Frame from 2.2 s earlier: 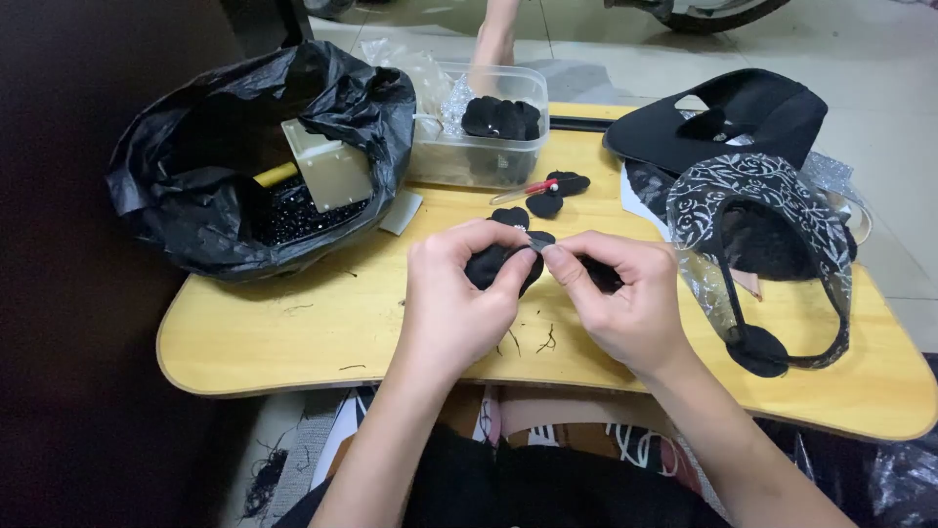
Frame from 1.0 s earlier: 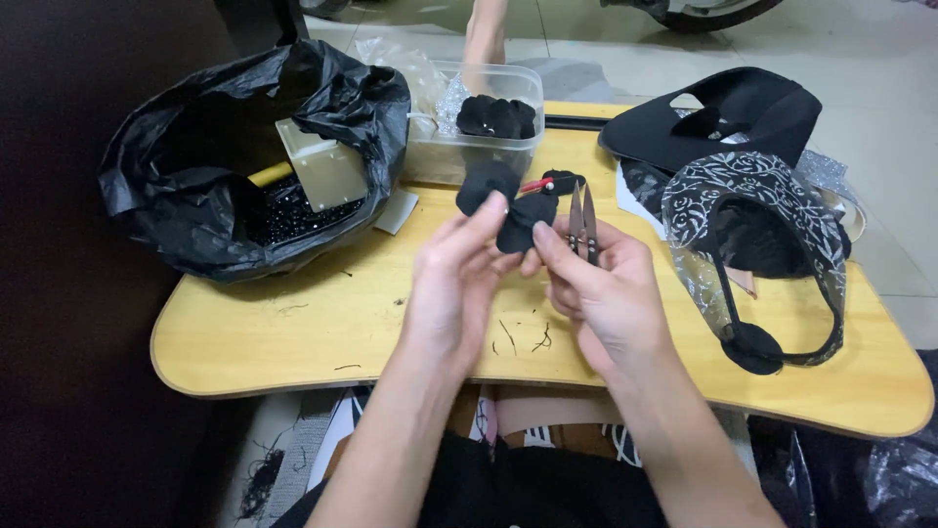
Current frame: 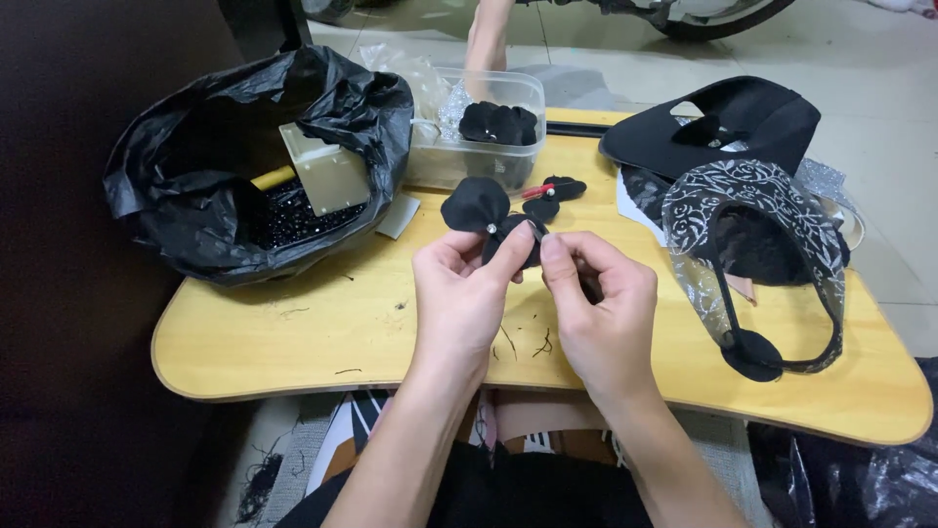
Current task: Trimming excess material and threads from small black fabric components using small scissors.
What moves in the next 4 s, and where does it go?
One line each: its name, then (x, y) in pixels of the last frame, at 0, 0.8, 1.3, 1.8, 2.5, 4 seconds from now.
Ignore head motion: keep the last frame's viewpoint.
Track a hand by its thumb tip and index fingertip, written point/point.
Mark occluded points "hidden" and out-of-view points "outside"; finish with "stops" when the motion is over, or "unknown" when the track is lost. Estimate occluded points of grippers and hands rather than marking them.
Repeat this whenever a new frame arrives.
black fabric flower with rhinestone: (491, 223) (486, 238) (483, 237) (484, 237) (485, 237) (501, 244)
small black thread snips: (569, 261) (563, 272) (559, 264) (561, 269) (563, 269) (583, 247)
left hand: (541, 227)/(528, 222) (528, 239)/(521, 246) (530, 239)/(523, 237) (524, 240)/(526, 242) (527, 240)/(526, 243) (532, 234)/(527, 244)
right hand: (550, 235)/(528, 264) (548, 256)/(530, 267) (537, 238)/(517, 255) (539, 242)/(517, 258) (545, 239)/(520, 252) (544, 254)/(542, 254)

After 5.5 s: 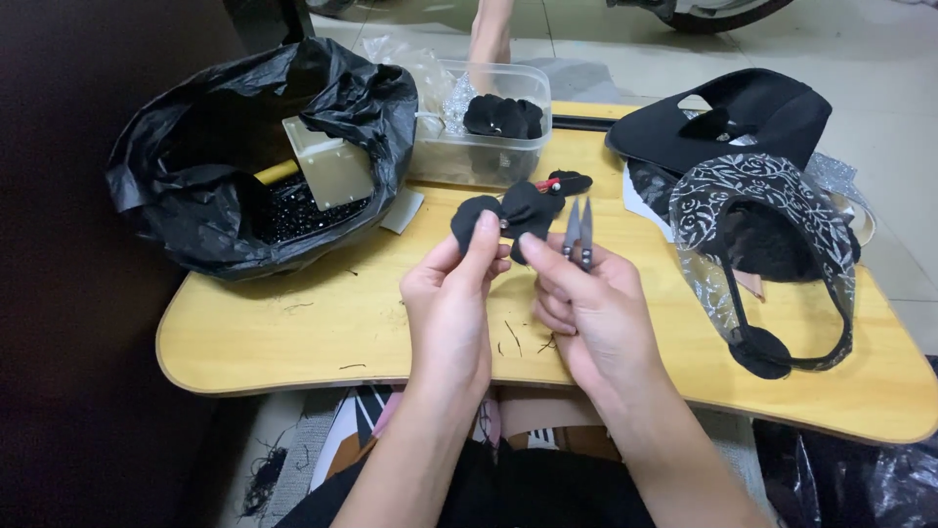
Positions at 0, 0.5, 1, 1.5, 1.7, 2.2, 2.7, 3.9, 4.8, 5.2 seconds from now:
black fabric flower with rhinestone: (504, 221) (498, 240) (470, 250) (478, 258) (487, 258) (497, 260) (498, 259) (505, 284) (507, 290) (518, 285)
small black thread snips: (577, 243) (579, 244) (600, 245) (573, 265) (569, 269) (571, 271) (575, 269) (581, 271) (588, 277) (571, 267)
left hand: (497, 220)/(502, 226) (542, 234)/(538, 249) (498, 233)/(503, 248) (505, 230)/(512, 242) (517, 237)/(524, 247) (527, 243)/(531, 251) (527, 245)/(529, 255) (538, 258)/(539, 267) (544, 269)/(542, 280) (568, 323)/(554, 315)
right hand: (525, 242)/(530, 248) (527, 243)/(534, 248) (555, 240)/(551, 245) (553, 250)/(532, 268) (540, 251)/(521, 274) (541, 251)/(522, 276) (555, 253)/(532, 276) (549, 246)/(529, 269) (561, 244)/(541, 279) (529, 260)/(535, 269)

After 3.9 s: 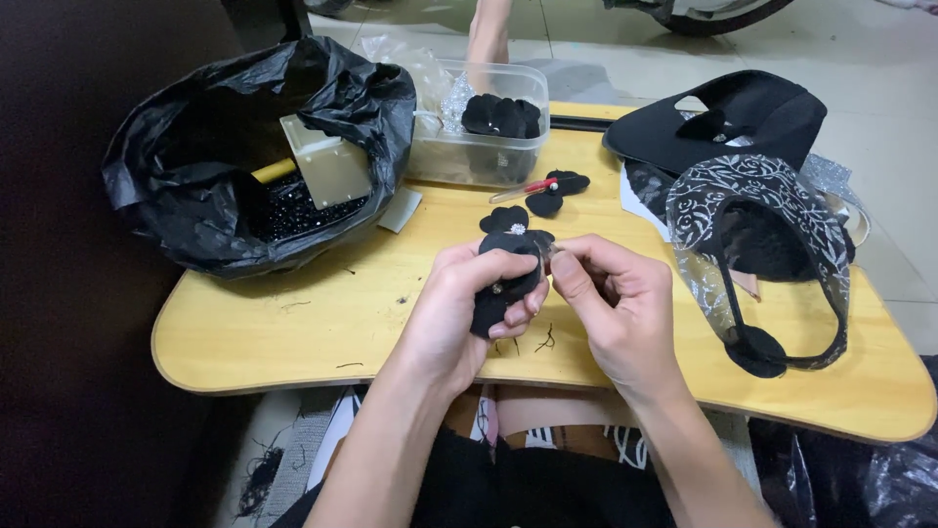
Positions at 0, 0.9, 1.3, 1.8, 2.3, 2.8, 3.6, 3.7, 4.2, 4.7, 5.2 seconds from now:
black fabric flower with rhinestone: (501, 283) (504, 288) (515, 284) (513, 244) (528, 280) (528, 266) (508, 252) (508, 250) (500, 244) (500, 246) (508, 248)
small black thread snips: (577, 270) (584, 276) (567, 266) (587, 248) (593, 245) (596, 237) (581, 259) (575, 259) (561, 268) (552, 271) (557, 275)
left hand: (535, 257)/(536, 266) (540, 268)/(538, 279) (564, 322)/(550, 314) (505, 221)/(499, 212) (553, 236)/(533, 227) (552, 228)/(540, 229) (533, 230)/(513, 216) (541, 229)/(518, 213) (532, 224)/(505, 217) (536, 228)/(514, 234) (547, 228)/(522, 237)
right hand: (546, 245)/(525, 268) (558, 243)/(537, 278) (526, 259)/(532, 268) (545, 250)/(542, 272) (548, 246)/(549, 243) (581, 207)/(551, 243) (610, 203)/(540, 238) (587, 218)/(538, 247) (567, 222)/(530, 266) (556, 218)/(523, 261) (563, 221)/(530, 263)

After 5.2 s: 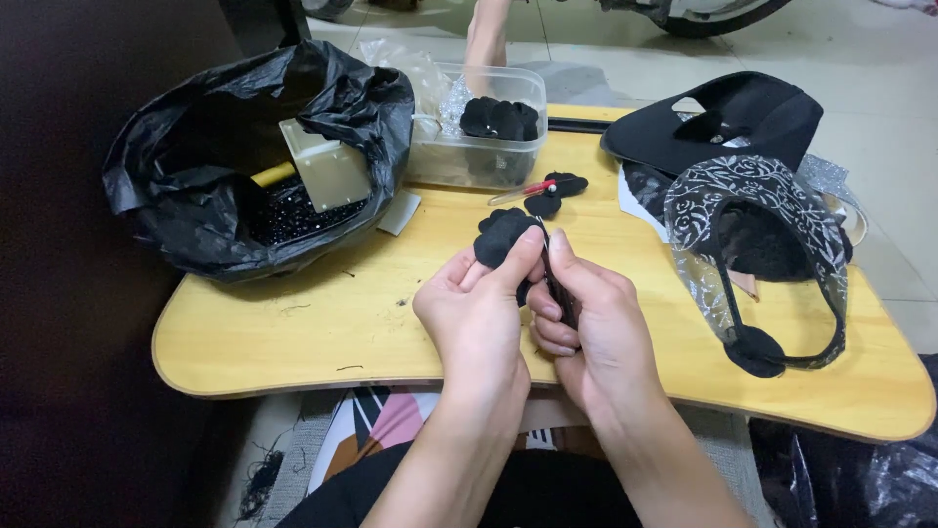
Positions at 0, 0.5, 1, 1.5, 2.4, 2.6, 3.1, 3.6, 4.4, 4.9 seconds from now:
black fabric flower with rhinestone: (507, 249) (507, 251) (511, 252) (506, 252) (508, 257) (513, 259) (518, 274) (497, 256) (498, 248) (500, 248)
small black thread snips: (555, 276) (557, 275) (560, 277) (557, 275) (573, 266) (594, 252) (584, 232) (554, 272) stops
left hand: (546, 229)/(520, 238) (543, 234)/(524, 239) (550, 233)/(528, 240) (546, 235)/(522, 238) (543, 230)/(516, 233) (546, 235)/(521, 237) (546, 245)/(530, 242) (529, 219)/(519, 225) (551, 228)/(539, 234) (549, 226)/(537, 232)
right hand: (561, 221)/(529, 264) (565, 222)/(531, 263) (565, 225)/(532, 267) (561, 230)/(532, 269) (579, 223)/(540, 255) (588, 207)/(549, 221) (558, 225)/(546, 240) (560, 228)/(524, 270) (555, 231)/(522, 268) (549, 233)/(521, 271)

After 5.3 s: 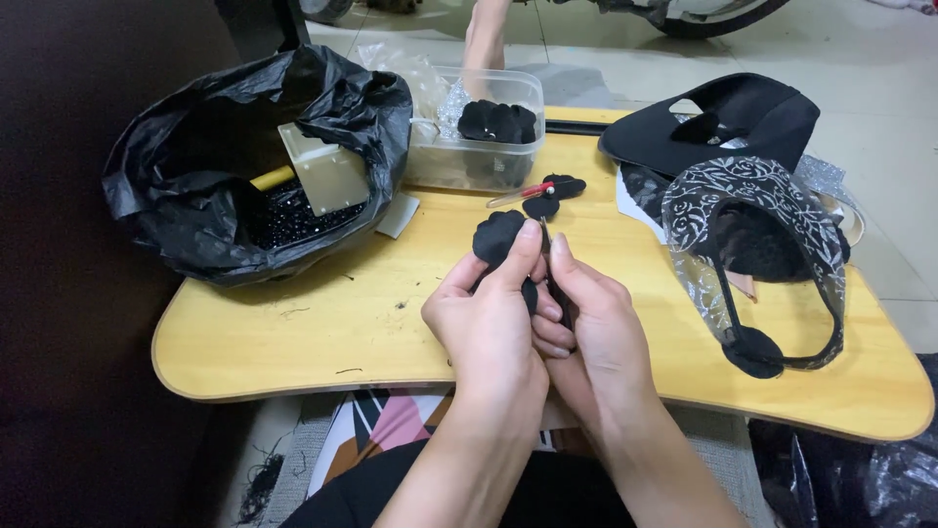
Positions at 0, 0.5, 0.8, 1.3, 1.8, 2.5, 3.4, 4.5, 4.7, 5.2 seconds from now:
black fabric flower with rhinestone: (503, 251) (515, 262) (497, 250) (496, 247) (496, 248) (496, 247) (495, 247) (513, 256) (515, 258) (538, 272)
small black thread snips: (554, 276) (587, 245) (601, 243) (561, 272) (560, 270) (559, 269) (554, 270) (577, 270) (574, 268) (600, 257)
left hand: (548, 223)/(536, 231) (546, 230)/(538, 229) (525, 231)/(530, 235) (531, 230)/(540, 253) (529, 231)/(538, 267) (535, 234)/(542, 266) (527, 237)/(539, 271) (554, 238)/(550, 246) (554, 244)/(551, 253) (591, 282)/(577, 270)
right hand: (556, 235)/(526, 273) (553, 229)/(547, 244) (570, 228)/(559, 243) (561, 226)/(528, 273) (555, 226)/(527, 274) (556, 226)/(529, 272) (548, 231)/(527, 275) (572, 227)/(544, 271) (572, 227)/(545, 268) (605, 208)/(561, 245)

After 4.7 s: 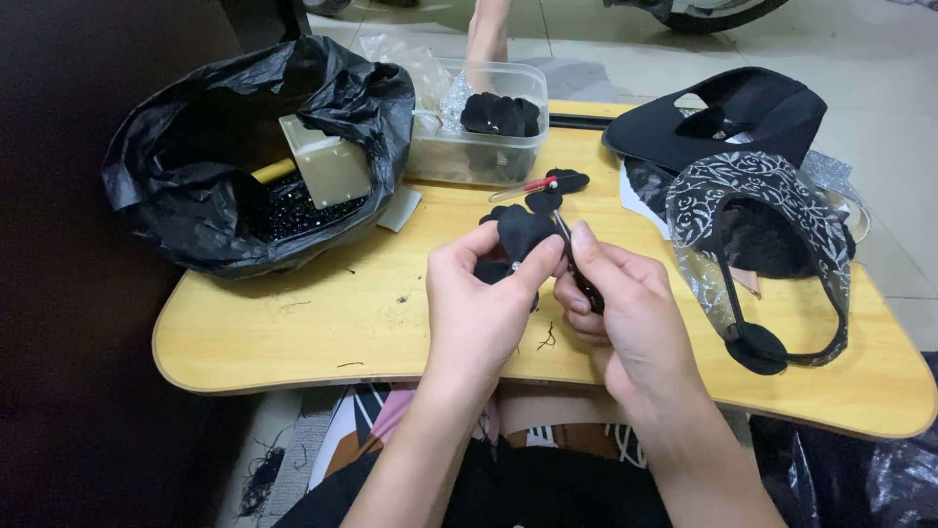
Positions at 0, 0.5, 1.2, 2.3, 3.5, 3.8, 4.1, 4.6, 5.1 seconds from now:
black fabric flower with rhinestone: (517, 252) (540, 266) (515, 258) (513, 266) (511, 268) (514, 276) (516, 273) (510, 224) (513, 224)
small black thread snips: (577, 263) (603, 252) (582, 269) (581, 275) (583, 277) (583, 280) (592, 265) (577, 263) (577, 274)
left hand: (557, 239)/(554, 247) (594, 277)/(580, 265) (542, 232)/(537, 225) (538, 244)/(535, 240) (530, 252)/(531, 245) (538, 261)/(539, 256) (547, 255)/(535, 245) (544, 233)/(543, 246) (540, 250)/(529, 250)
right hand: (576, 221)/(548, 263) (609, 202)/(564, 239) (581, 216)/(563, 281) (570, 233)/(560, 284) (572, 238)/(556, 287) (570, 245)/(557, 294) (552, 268)/(555, 277) (560, 235)/(539, 260) (575, 228)/(542, 282)

